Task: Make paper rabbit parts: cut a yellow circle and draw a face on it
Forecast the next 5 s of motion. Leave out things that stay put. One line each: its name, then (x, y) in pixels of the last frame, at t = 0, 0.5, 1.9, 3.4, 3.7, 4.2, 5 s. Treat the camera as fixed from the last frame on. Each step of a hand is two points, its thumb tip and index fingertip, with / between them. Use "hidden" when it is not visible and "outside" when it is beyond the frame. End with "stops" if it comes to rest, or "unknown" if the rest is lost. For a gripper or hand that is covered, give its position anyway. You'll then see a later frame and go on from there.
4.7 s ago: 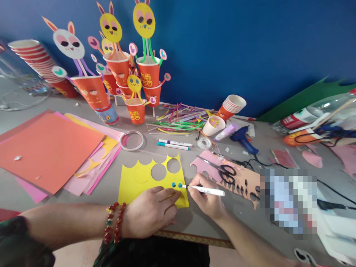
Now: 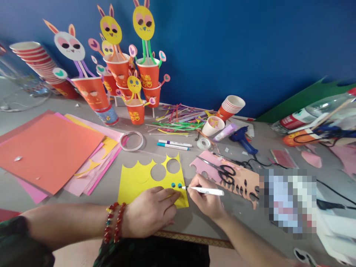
white acrylic marker with black tip: (205, 191) (206, 191) (207, 190) (233, 173) (254, 185) (231, 217) (219, 265)
left hand: (175, 219)/(171, 209) (175, 219)/(172, 209) (175, 219)/(172, 210) (173, 186)/(171, 189) (185, 179)/(181, 180) (193, 208)/(183, 204) (189, 253)/(176, 232)
right hand: (191, 186)/(194, 192) (191, 186)/(194, 192) (193, 185)/(196, 192) (227, 164)/(219, 162) (236, 178)/(233, 178) (208, 206)/(207, 211) (198, 243)/(190, 246)

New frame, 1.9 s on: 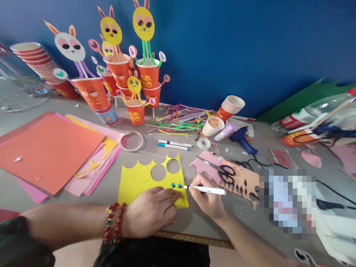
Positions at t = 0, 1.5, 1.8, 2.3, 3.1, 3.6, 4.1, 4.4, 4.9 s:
white acrylic marker with black tip: (207, 190) (231, 172) (249, 182) (227, 209) (214, 250) (206, 245) (176, 137) (170, 136) (170, 136)
clear pen with black grip: (230, 159) (230, 159) (230, 159) (230, 159) (230, 159) (230, 159) (230, 159) (226, 157) (240, 166)
left hand: (175, 219)/(172, 210) (173, 186)/(171, 189) (185, 179)/(181, 180) (193, 208)/(183, 204) (189, 252)/(176, 232) (183, 221)/(181, 222) (167, 139)/(167, 140) (166, 135)/(165, 136) (160, 167)/(163, 167)
right hand: (193, 185)/(196, 192) (226, 164)/(219, 162) (236, 178)/(233, 178) (208, 206)/(207, 211) (198, 243)/(190, 246) (197, 240)/(188, 244) (241, 159)/(237, 160) (240, 162)/(234, 163) (241, 168)/(246, 169)

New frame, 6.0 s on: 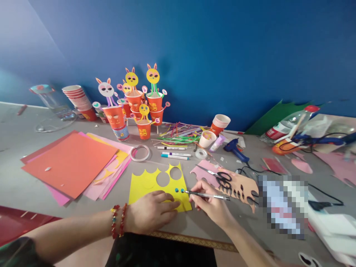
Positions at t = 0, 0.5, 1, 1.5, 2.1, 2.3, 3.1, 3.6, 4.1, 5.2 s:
clear pen with black grip: (208, 195) (197, 186) (195, 183) (195, 183) (194, 183) (194, 183) (195, 184) stops

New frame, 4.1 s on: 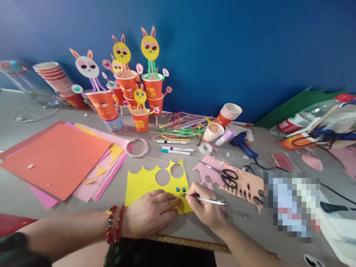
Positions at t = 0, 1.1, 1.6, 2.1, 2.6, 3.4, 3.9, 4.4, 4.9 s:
clear pen with black grip: (205, 200) (207, 200) (208, 199) (208, 199) (208, 199) (213, 191) (202, 187) (201, 188) (200, 189)
right hand: (190, 194)/(193, 202) (192, 194)/(196, 202) (192, 192)/(197, 201) (192, 192)/(198, 201) (193, 192)/(198, 202) (195, 186)/(197, 188) (188, 183)/(191, 191) stops

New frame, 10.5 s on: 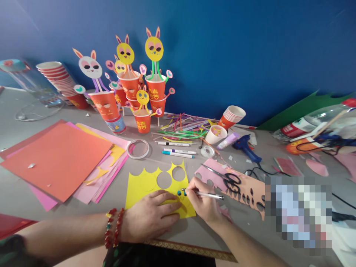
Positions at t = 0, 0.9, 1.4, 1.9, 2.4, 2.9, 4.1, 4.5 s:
clear pen with black grip: (204, 194) (208, 194) stops

